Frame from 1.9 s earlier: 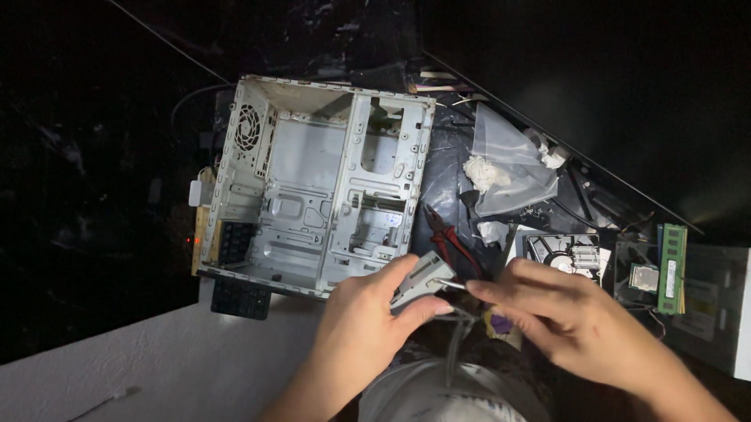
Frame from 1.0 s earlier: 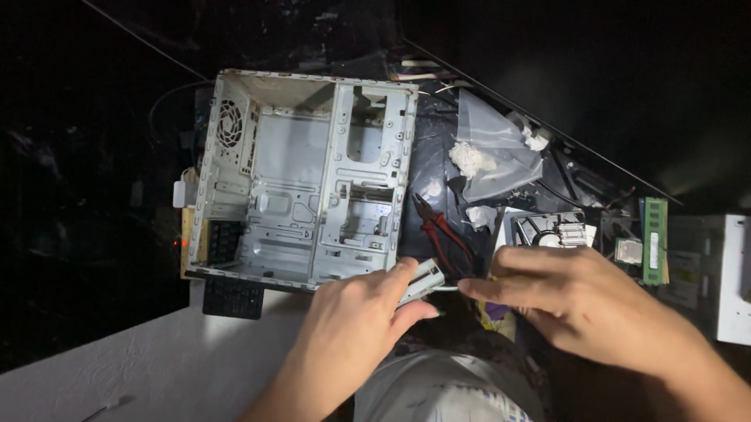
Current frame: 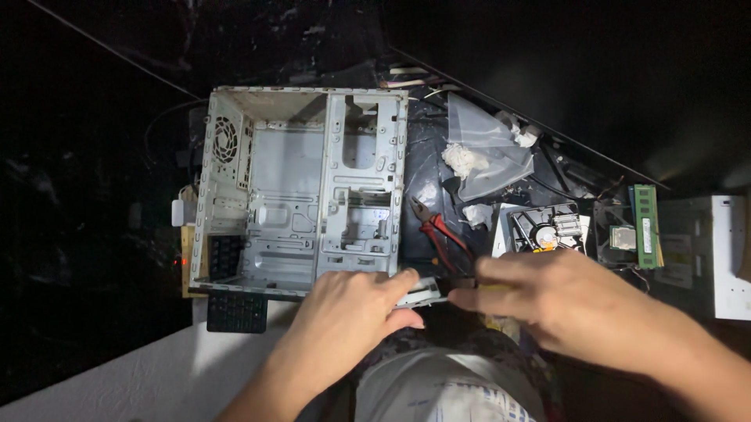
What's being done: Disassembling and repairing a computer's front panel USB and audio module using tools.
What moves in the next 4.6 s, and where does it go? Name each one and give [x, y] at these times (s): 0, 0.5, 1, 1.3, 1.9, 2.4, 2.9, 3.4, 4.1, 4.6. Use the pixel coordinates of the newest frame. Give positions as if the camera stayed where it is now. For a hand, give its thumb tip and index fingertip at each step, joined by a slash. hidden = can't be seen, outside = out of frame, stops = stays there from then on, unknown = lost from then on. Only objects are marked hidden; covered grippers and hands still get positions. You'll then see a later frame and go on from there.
gray metal USB/audio module with cables: [417, 292] [381, 263] [372, 257] [371, 255] [351, 284] [343, 301] [373, 299] [387, 238] [381, 230] [395, 237]
yellow and black handled screwdriver: [469, 293] [450, 251] [423, 250] [424, 245] [366, 361] [397, 348] [422, 353] [445, 297] [429, 279] [435, 282]
left hand: [420, 326]/[410, 285] [376, 249]/[389, 248] [368, 245]/[380, 241] [368, 245]/[378, 247] [307, 258]/[357, 247] [347, 282]/[372, 265] [380, 283]/[395, 250] [404, 231]/[403, 206] [392, 227]/[386, 203] [409, 235]/[409, 213]
right hand: [535, 319]/[458, 292] [422, 270]/[424, 250] [400, 265]/[393, 258] [397, 262]/[394, 258] [368, 330]/[373, 312] [406, 358]/[395, 325] [449, 385]/[420, 354] [465, 329]/[435, 289] [460, 314]/[426, 270] [449, 305]/[425, 274]

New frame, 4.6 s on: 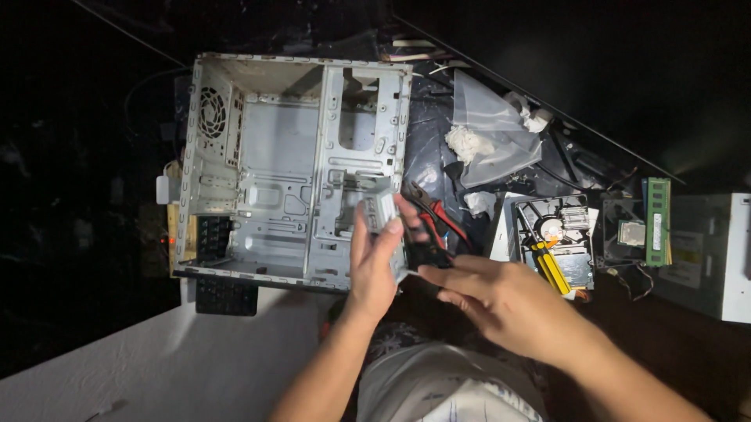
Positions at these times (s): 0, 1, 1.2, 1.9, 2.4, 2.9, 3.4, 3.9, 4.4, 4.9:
gray metal USB/audio module with cables: [387, 229] [365, 232] [366, 233] [388, 251] [390, 280] [400, 275] [404, 280] [394, 308] [397, 297] [415, 302]
yellow and black handled screwdriver: [428, 278] [421, 280] [422, 281] [462, 276] [446, 291] [457, 269] [453, 264] [452, 292] [448, 301] [455, 314]
left hand: [402, 227]/[403, 203] [370, 221]/[358, 197] [369, 222]/[357, 200] [379, 229]/[397, 204] [355, 262]/[369, 235] [408, 273]/[394, 261] [404, 260]/[401, 249] [384, 255]/[401, 271] [412, 322]/[412, 281] [425, 329]/[410, 290]
right hand: [442, 302]/[418, 269] [427, 306]/[417, 273] [427, 308]/[419, 275] [438, 292]/[441, 275] [417, 322]/[410, 282] [427, 283]/[423, 263] [429, 275]/[432, 264] [417, 312]/[427, 262] [420, 306]/[435, 264] [418, 314]/[446, 266]

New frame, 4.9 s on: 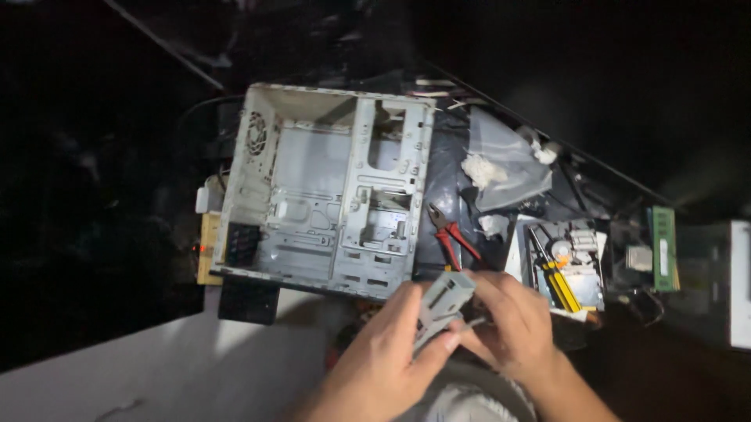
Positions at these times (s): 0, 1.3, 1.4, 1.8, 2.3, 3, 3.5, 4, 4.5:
gray metal USB/audio module with cables: [441, 308] [456, 332] [446, 337] [426, 343] [401, 340] [370, 315] [374, 320] [380, 299] [380, 283]
yellow and black handled screwdriver: [479, 321] [493, 336] [497, 349] [483, 365] [467, 320] [440, 289] [432, 272] [454, 270] [494, 271]
left hand: [451, 333]/[436, 297] [454, 359]/[436, 308] [455, 366]/[440, 329] [430, 365]/[432, 334] [390, 329]/[402, 306] [358, 306]/[363, 267] [369, 314]/[368, 273] [389, 307]/[371, 263] [390, 292]/[376, 249]
right hand: [443, 321]/[471, 276] [450, 340]/[476, 294] [447, 355]/[476, 307] [445, 363]/[467, 316] [432, 348]/[436, 305] [408, 303]/[410, 287] [401, 289]/[404, 283] [421, 288]/[418, 276] [450, 259]/[433, 261]

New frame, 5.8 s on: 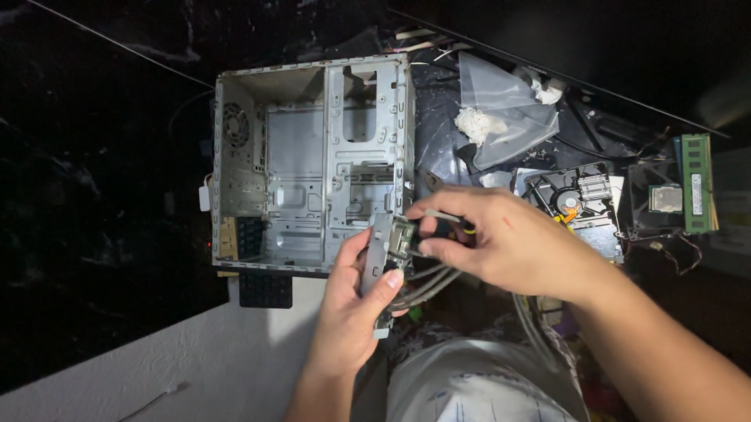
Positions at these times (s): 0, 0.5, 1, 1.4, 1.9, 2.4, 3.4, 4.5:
gray metal USB/audio module with cables: [386, 270] [388, 271] [385, 274] [402, 284] [401, 277] [410, 279] [346, 269] [357, 298]
yellow and black handled screwdriver: [464, 224] [425, 224] [425, 247] [450, 304] [456, 310] [484, 271] [402, 347] [427, 349]
left hand: [395, 274]/[385, 230] [399, 277]/[382, 236] [399, 280]/[382, 242] [413, 307]/[394, 259] [408, 298]/[387, 249] [409, 304]/[387, 247] [292, 269]/[318, 216] [335, 263]/[370, 248]
right hand: [424, 253]/[407, 212] [419, 268]/[416, 217] [412, 273]/[409, 226] [429, 306]/[436, 252] [424, 293]/[434, 248] [442, 281]/[444, 256] [389, 284]/[385, 282] [393, 355]/[385, 301]

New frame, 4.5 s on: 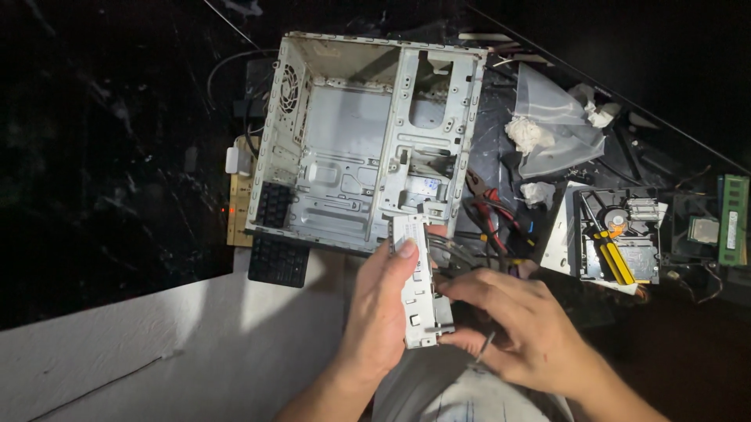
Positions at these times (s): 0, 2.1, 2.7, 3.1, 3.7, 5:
gray metal USB/audio module with cables: [419, 282] [540, 230] [502, 241] [470, 267] [427, 266] [363, 265]
yellow and black handled screwdriver: [488, 341] hidden [595, 316] [575, 327] hidden hidden
left hand: [405, 244]/[436, 234] [563, 230]/[526, 196] [519, 234]/[495, 193] [466, 264]/[458, 209] [418, 251]/[425, 217] [289, 259]/[367, 249]
right hand: [447, 344]/[448, 289] [663, 418]/[655, 407] [547, 306]/[549, 278] [515, 332]/[520, 295] [468, 294]/[463, 273] [417, 301]/[425, 275]

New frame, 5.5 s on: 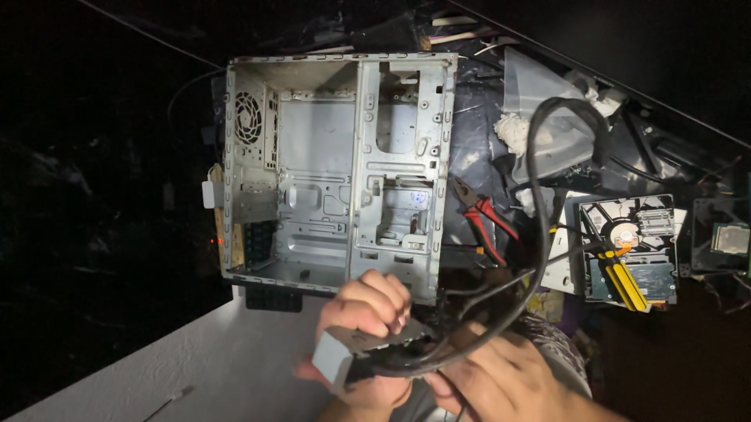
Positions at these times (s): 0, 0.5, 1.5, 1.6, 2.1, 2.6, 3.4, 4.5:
gray metal USB/audio module with cables: [370, 349] [375, 345] [442, 256] [447, 261] [419, 258] [299, 245] [374, 185] [381, 214]
yellow and black handled screwdriver: [458, 396] [460, 382] hidden hidden hidden [370, 279] hidden hidden
left hand: [291, 369]/[376, 330] [335, 380]/[390, 317] [482, 318]/[420, 228] [485, 317]/[439, 224] [453, 311]/[391, 228] [287, 236]/[298, 215] [372, 157]/[373, 160] [392, 170]/[396, 177]
right hand: [436, 382]/[447, 353] [440, 368]/[446, 338] [467, 283]/[464, 278] [464, 286]/[460, 279] [444, 290]/[443, 282] [334, 285]/[336, 266] [397, 222]/[402, 221] [383, 267]/[398, 228]

